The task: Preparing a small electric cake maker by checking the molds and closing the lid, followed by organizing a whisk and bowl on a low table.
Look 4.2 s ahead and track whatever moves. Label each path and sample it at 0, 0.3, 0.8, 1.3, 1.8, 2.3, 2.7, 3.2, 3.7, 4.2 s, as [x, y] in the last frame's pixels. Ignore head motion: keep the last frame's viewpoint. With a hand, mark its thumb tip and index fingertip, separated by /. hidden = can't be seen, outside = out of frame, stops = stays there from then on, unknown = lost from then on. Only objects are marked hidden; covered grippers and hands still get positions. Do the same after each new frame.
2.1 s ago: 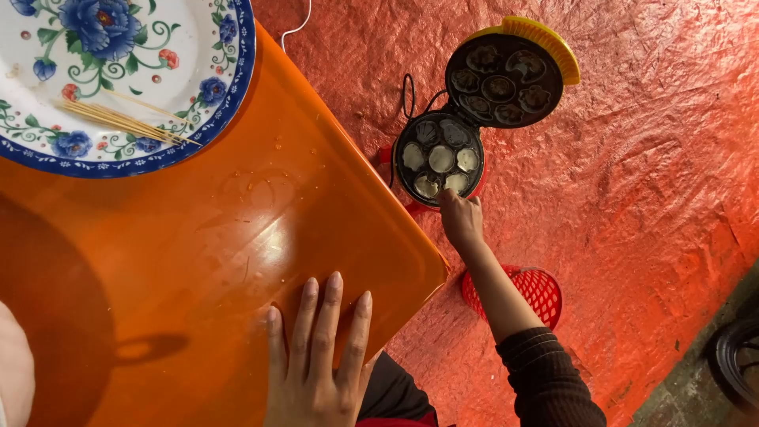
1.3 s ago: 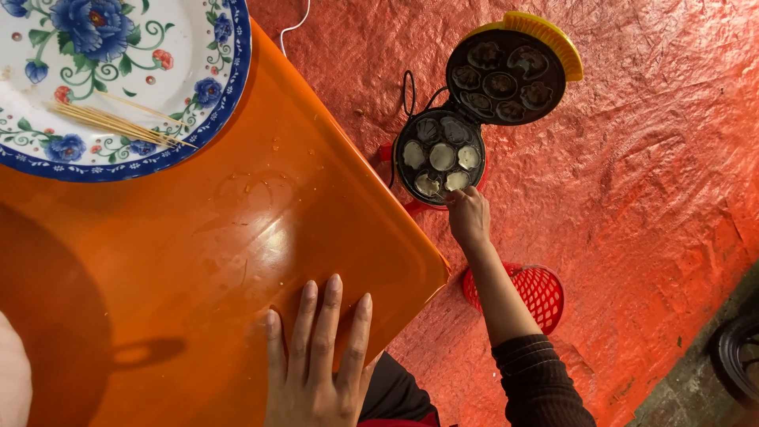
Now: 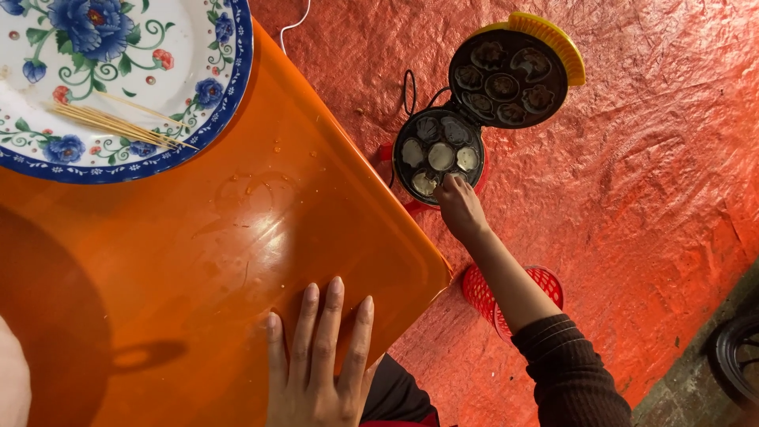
left hand: [381, 342]/[367, 300] [386, 343]/[368, 299] [385, 343]/[368, 301] [390, 347]/[371, 298] [381, 331]/[370, 293] [373, 334]/[364, 287] stops
right hand: [451, 198]/[443, 198] [448, 198]/[441, 198] [443, 210]/[427, 190] [434, 196]/[430, 194] [432, 191]/[425, 196] [425, 199]/[418, 186] [426, 198]/[420, 186] [420, 196]/[420, 181] [420, 196]/[418, 183] [416, 195]/[421, 177]

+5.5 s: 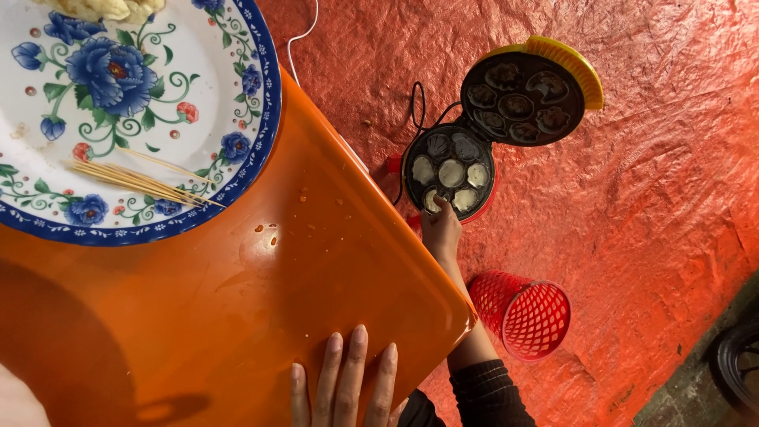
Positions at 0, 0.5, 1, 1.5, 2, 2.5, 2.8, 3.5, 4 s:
left hand: [403, 401]/[391, 345] [399, 402]/[387, 348] [400, 405]/[390, 346] [405, 401]/[391, 349] [390, 386]/[392, 349] [405, 399]/[391, 348] [396, 394]/[392, 349] [406, 404]/[393, 349] [403, 404]/[391, 349]
right hand: [427, 214]/[435, 199] [435, 217]/[434, 206] [457, 223]/[453, 220] [440, 186]/[441, 187] [442, 203]/[442, 198] [439, 197]/[438, 194] [438, 197]/[437, 195] [436, 196]/[435, 199] [442, 197]/[437, 202]

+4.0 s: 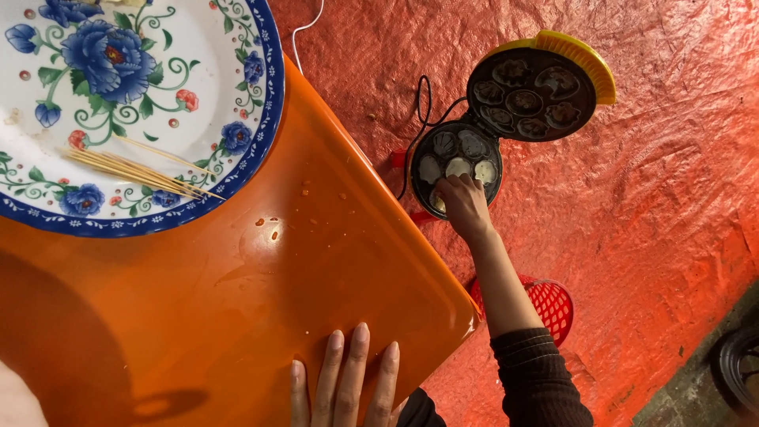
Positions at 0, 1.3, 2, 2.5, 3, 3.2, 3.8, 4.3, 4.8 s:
right hand: [446, 192]/[441, 197] [447, 202]/[440, 200] [448, 214]/[448, 219] [443, 217]/[442, 222] stops

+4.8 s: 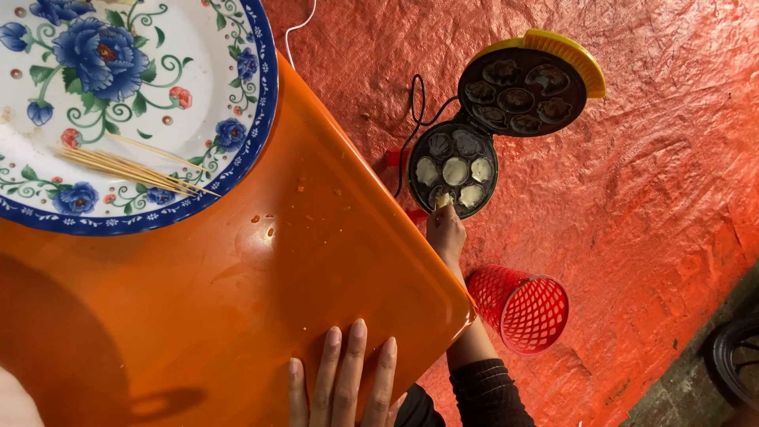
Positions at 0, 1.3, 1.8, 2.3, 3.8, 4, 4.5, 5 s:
right hand: [437, 214]/[436, 218] [465, 216]/[462, 217] [461, 215]/[460, 219] [461, 219]/[458, 222] [460, 221]/[461, 218] [463, 216]/[461, 222] [474, 221]/[464, 223] [470, 222]/[460, 224]

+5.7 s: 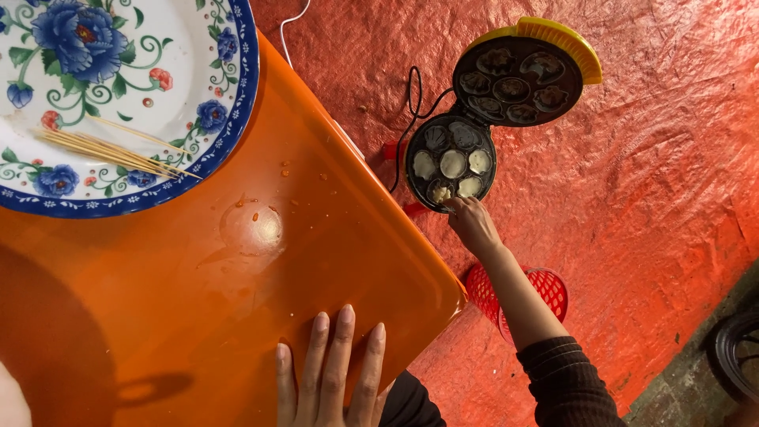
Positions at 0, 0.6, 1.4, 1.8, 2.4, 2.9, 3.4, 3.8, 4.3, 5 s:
left hand: [379, 362]/[381, 327] [385, 381]/[380, 326] [390, 383]/[382, 325] stops
right hand: [453, 212]/[443, 201] [457, 204]/[449, 204] [464, 210]/[451, 202] [455, 213]/[449, 198] [469, 208]/[449, 202] [460, 210]/[464, 195] [447, 204]/[445, 206] [442, 212]/[446, 199] [451, 208]/[445, 197] [441, 207]/[439, 204]

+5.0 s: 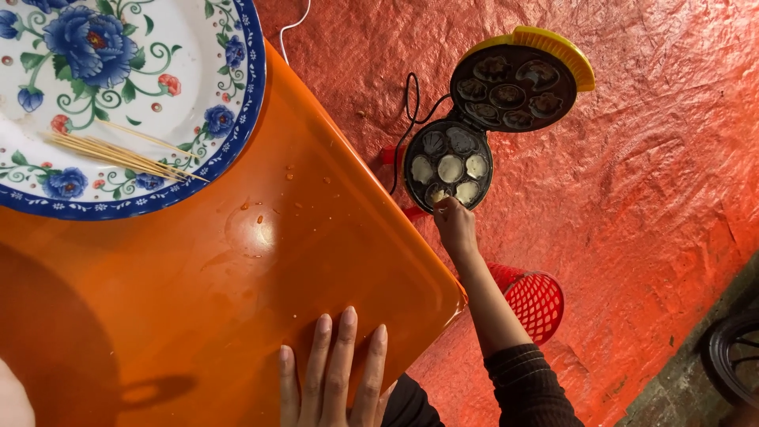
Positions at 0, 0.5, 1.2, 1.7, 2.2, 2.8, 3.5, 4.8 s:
left hand: [396, 382]/[382, 328] [393, 380]/[382, 326] [392, 376]/[381, 326] [396, 378]/[382, 327] [390, 379]/[382, 326] [393, 376]/[381, 327] [393, 370]/[379, 325] [382, 396]/[372, 353]

